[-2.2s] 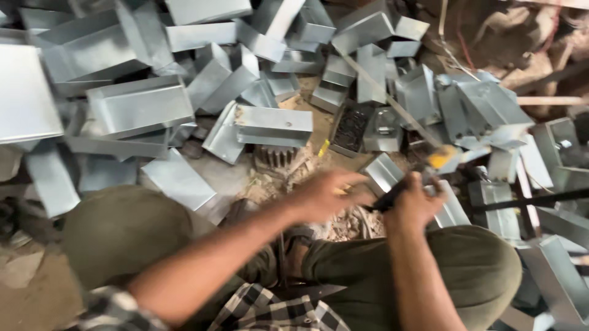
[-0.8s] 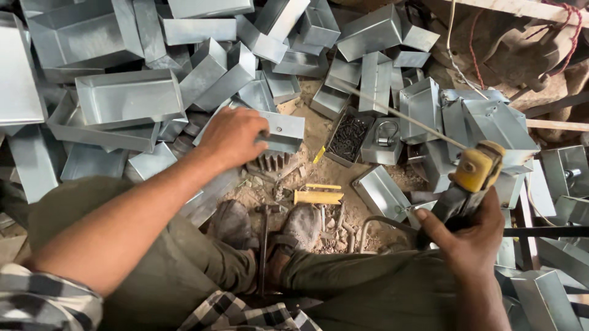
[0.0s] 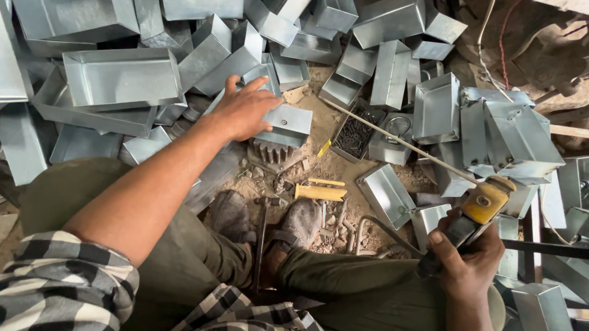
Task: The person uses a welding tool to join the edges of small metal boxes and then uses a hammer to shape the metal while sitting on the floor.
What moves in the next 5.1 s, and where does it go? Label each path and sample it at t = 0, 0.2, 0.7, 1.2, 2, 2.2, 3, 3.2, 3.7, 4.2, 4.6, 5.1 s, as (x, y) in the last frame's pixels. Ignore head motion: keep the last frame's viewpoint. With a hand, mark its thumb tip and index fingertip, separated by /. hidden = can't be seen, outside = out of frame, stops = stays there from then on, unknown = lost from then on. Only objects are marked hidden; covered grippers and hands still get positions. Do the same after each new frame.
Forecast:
yellow and black welding electrode holder with rod: (475, 214) (478, 216) (467, 226) (479, 237) (465, 233) stops
small galvanized metal box: (276, 122) (272, 122) (269, 114) stops
left hand: (268, 131)/(279, 101) (264, 127)/(276, 99) (260, 119)/(274, 92) (256, 117)/(261, 91) (256, 119)/(260, 80) (256, 120)/(260, 76) (255, 119)/(260, 73) stops
right hand: (435, 234)/(454, 215) (436, 235)/(452, 220) (433, 244)/(447, 226) (443, 254)/(456, 239) (431, 249)/(445, 234) (431, 249)/(445, 234) (433, 251)/(446, 233) (430, 251)/(443, 235) (434, 250)/(450, 232) (429, 251)/(445, 234) (430, 250)/(443, 237) (434, 249)/(447, 235)

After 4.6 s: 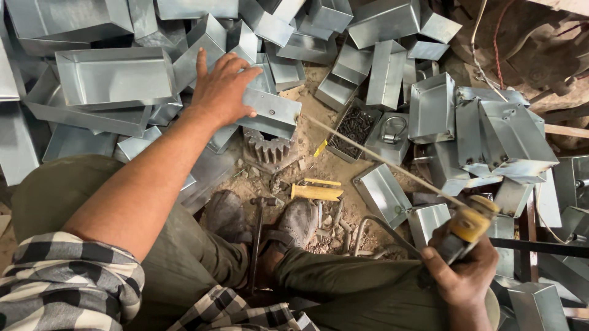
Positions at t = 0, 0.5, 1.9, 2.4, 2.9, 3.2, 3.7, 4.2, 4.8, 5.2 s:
yellow and black welding electrode holder with rod: (463, 234) (464, 232) (469, 228) (471, 223) (471, 225) (469, 225) (467, 223) (473, 225) stops
left hand: (252, 117)/(258, 70) (252, 115)/(259, 68) (251, 115)/(259, 73) (244, 105)/(262, 86) (242, 105)/(262, 81) (244, 108)/(260, 66) (245, 111)/(256, 63) (244, 110)/(254, 61) stops
right hand: (427, 248)/(440, 235) (431, 247)/(444, 233) (433, 243)/(445, 230) (435, 241)/(440, 237) (438, 245)/(442, 238) stops

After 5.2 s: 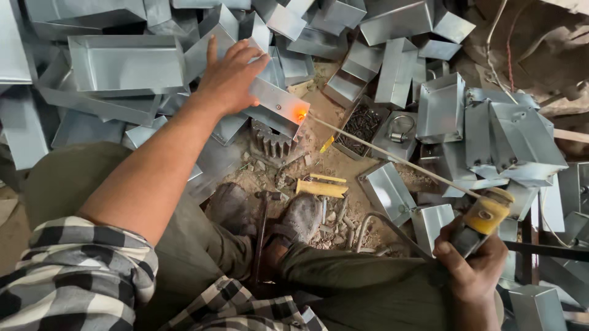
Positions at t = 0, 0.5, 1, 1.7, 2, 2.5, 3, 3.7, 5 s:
yellow and black welding electrode holder with rod: (478, 228) (473, 226) (475, 227) (478, 228) (470, 226) (466, 224) (502, 235) (469, 220) (474, 222)
left hand: (253, 106)/(265, 57) (253, 104)/(265, 56) (252, 103)/(264, 56) (252, 102)/(263, 56) (253, 101)/(265, 54) (254, 103)/(263, 53) (256, 100)/(264, 51) (252, 103)/(264, 53) (247, 83)/(251, 48)
right hand: (444, 245)/(448, 236) (440, 244)/(444, 239) (444, 242)/(448, 232) (441, 239)/(453, 223) (437, 242)/(443, 234) (434, 242)/(441, 235) (467, 243)/(469, 230) (437, 236)/(439, 233) (436, 233)/(447, 220)

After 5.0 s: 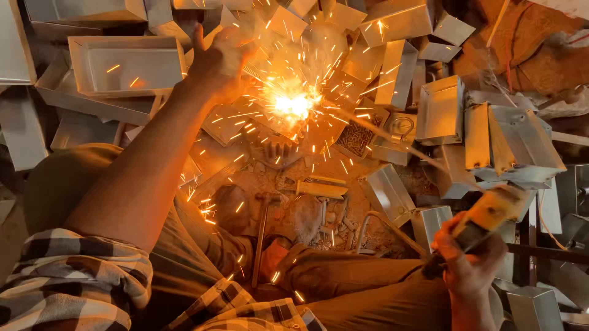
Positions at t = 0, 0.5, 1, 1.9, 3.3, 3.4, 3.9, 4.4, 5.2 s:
yellow and black welding electrode holder with rod: (479, 225) (472, 214) (462, 208) (460, 209) (457, 209) (456, 209) (482, 220) (476, 214) (463, 216)
small galvanized metal box: (269, 105) (265, 104) (263, 102) (266, 98) (263, 101) (263, 101) (272, 99) (262, 100) (266, 117)
left hand: (248, 81)/(252, 45) (248, 83)/(254, 42) (248, 82)/(254, 42) (239, 61)/(257, 35) (249, 82)/(254, 40) (248, 82)/(253, 41) (250, 75)/(260, 46) (245, 95)/(258, 58) (252, 91)/(253, 100)
right hand: (439, 236)/(451, 223) (439, 227)/(447, 221) (428, 222)/(436, 219) (423, 225)/(436, 218) (424, 224)/(432, 221) (423, 224)/(432, 220) (435, 225)/(448, 218) (437, 221)/(443, 224) (427, 225)/(441, 218)

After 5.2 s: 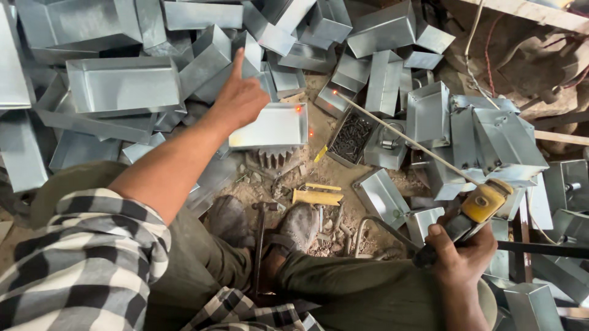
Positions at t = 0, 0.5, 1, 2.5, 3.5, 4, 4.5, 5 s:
yellow and black welding electrode holder with rod: (472, 215) (477, 214) (485, 215) (443, 214) (447, 214) (443, 212) (444, 211) (447, 215)
left hand: (252, 100)/(254, 109) (276, 114)/(280, 112) (261, 124)/(267, 117) (389, 298)/(410, 234) (390, 299)/(413, 235) stops
right hand: (436, 226)/(449, 217) (440, 225)/(457, 210) (445, 224)/(458, 218) (416, 230)/(430, 214) (419, 231)/(434, 220) (416, 230)/(431, 218) (418, 227)/(430, 216) (418, 230)/(433, 221)

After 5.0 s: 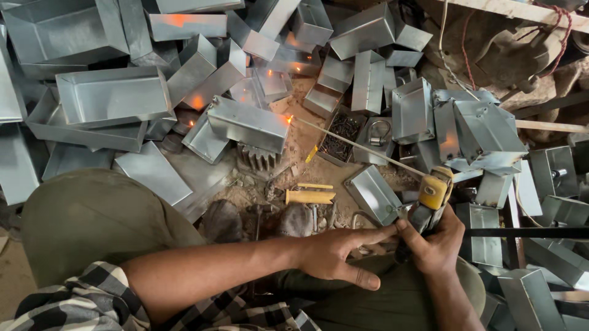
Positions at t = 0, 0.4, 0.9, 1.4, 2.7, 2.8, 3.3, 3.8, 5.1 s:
left hand: (376, 286)/(400, 226) (372, 287)/(396, 231) (369, 282)/(396, 226) (372, 292)/(396, 231) (366, 298)/(397, 235) (365, 298)/(397, 235) (365, 296)/(395, 233) (366, 296)/(397, 232) (362, 294)/(392, 234)

